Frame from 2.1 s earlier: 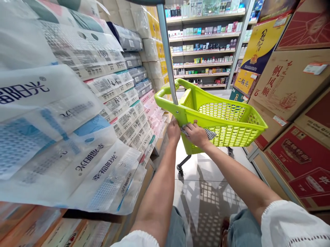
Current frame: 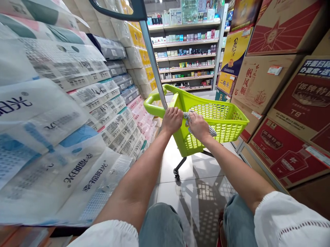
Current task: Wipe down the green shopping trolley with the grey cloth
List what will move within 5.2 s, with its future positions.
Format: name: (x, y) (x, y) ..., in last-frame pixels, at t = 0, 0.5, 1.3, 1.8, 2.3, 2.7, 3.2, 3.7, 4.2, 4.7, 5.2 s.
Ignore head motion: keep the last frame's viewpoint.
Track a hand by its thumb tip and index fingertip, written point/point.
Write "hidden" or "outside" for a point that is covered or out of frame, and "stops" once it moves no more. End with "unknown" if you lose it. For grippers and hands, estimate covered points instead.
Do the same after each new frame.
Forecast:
grey striped cloth: (200, 124) (203, 125) (202, 127) (203, 126) (203, 127) (203, 130) (204, 130) (211, 127) (205, 129) (208, 128) (209, 127)
left hand: (184, 115)/(182, 115) (187, 112)/(183, 116) (186, 113)/(183, 116) (186, 113)/(182, 116) (185, 112)/(182, 116) (184, 112)/(182, 115) (183, 111)/(180, 115) (191, 114)/(188, 116) stops
right hand: (190, 120)/(189, 112) (189, 128)/(184, 124) (186, 126)/(182, 124) (186, 127)/(183, 125) (188, 128)/(185, 127) (191, 130)/(188, 131) (193, 130)/(188, 130) (197, 126)/(193, 124) (189, 129)/(186, 129) (194, 128)/(191, 126) (200, 124)/(197, 120)

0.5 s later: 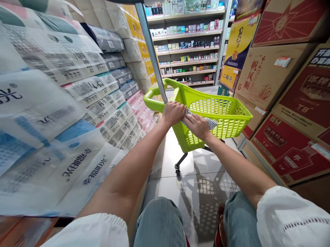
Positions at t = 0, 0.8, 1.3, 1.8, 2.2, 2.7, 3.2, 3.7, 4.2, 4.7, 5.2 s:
green shopping trolley: (199, 115) (196, 116) (194, 116) (194, 116) (193, 115) (193, 115) (194, 113) (195, 113) (192, 114) stops
grey striped cloth: (203, 121) (202, 123) (203, 122) (203, 122) (203, 126) (204, 126) (211, 122) (205, 125) (208, 124) (209, 122) (211, 120)
left hand: (187, 107)/(182, 111) (186, 108)/(182, 111) (185, 108)/(182, 111) (184, 107)/(182, 111) (183, 106)/(181, 110) (182, 106)/(180, 110) (190, 109)/(188, 111) stops
right hand: (189, 123)/(184, 119) (185, 122)/(181, 119) (186, 123)/(182, 120) (187, 124)/(184, 122) (191, 126)/(187, 127) (193, 126)/(188, 126) (197, 122)/(193, 120) (188, 125)/(185, 124) (194, 124)/(190, 122) (200, 119)/(197, 115) (204, 113)/(203, 110)

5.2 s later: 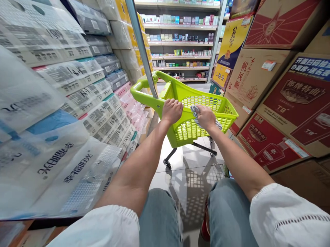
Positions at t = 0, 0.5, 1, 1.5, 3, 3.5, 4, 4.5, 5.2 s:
grey striped cloth: (203, 117) (193, 117) (189, 117) (199, 120) (186, 121) (188, 120) (198, 120) (207, 121) (203, 122)
right hand: (197, 110)/(196, 107) (189, 109)/(188, 104) (189, 107)/(189, 104) (196, 109)/(196, 107) (184, 109)/(184, 105) (188, 109)/(187, 106) (195, 111)/(194, 108) (204, 112)/(203, 109) (199, 112)/(199, 110)

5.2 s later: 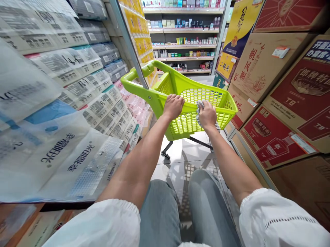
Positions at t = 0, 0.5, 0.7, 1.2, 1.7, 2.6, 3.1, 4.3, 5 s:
grey striped cloth: (204, 115) (190, 112) (190, 113) (196, 117) (198, 122) (194, 114) (197, 127) (194, 116) (193, 113)
left hand: (185, 101)/(184, 103) (182, 109)/(182, 108) (182, 119)/(182, 119) (182, 118)/(183, 120) (183, 118)/(183, 117) (182, 117)/(182, 120) stops
right hand: (200, 104)/(200, 102) (185, 106)/(185, 101) (185, 106)/(185, 101) (187, 117)/(184, 113) (188, 120)/(186, 116) (185, 112)/(183, 106) (186, 126)/(185, 124) (184, 114)/(183, 109) (183, 112)/(183, 106)

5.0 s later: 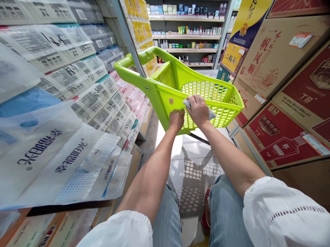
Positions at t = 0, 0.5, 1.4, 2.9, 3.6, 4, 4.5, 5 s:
grey striped cloth: (199, 108) (201, 121) (205, 117) (212, 114) (213, 111) (212, 126) (210, 112) (212, 115)
left hand: (184, 112)/(184, 116) (180, 112)/(180, 115) (190, 113)/(191, 113) (195, 114)/(195, 116) (196, 113)/(195, 116) (195, 113)/(195, 116) (193, 113)/(193, 115) (192, 112)/(191, 114)
right hand: (187, 107)/(187, 100) (188, 122)/(186, 118) (194, 117)/(192, 114) (200, 115)/(199, 111) (201, 110)/(200, 105) (199, 126)/(197, 124) (199, 112)/(197, 107) (199, 116)/(197, 112)

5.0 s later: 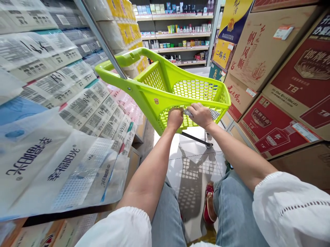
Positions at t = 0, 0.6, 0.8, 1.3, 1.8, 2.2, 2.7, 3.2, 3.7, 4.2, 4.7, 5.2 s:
grey striped cloth: (203, 113) (208, 106) (209, 111) (211, 115) (210, 119) (209, 105) (208, 122) (211, 109) (217, 109) (217, 121) (219, 106) (217, 122)
left hand: (184, 110)/(184, 113) (191, 111)/(191, 112) (192, 111)/(192, 112) (194, 111)/(193, 113) (192, 110)/(190, 114) (190, 109)/(188, 113) (189, 109)/(187, 113) (189, 112)/(187, 114) (199, 113)/(200, 114) (199, 113)/(199, 113) (199, 112)/(198, 114) (198, 111)/(196, 113)
right hand: (190, 114)/(188, 110) (196, 107)/(193, 103) (198, 110)/(195, 108) (198, 115)/(197, 113) (196, 119)/(195, 117) (196, 105)/(194, 101) (193, 122)/(191, 121) (199, 108)/(196, 103) (205, 109)/(203, 104) (203, 121)/(201, 118) (206, 107)/(203, 103) (202, 122)/(199, 121)

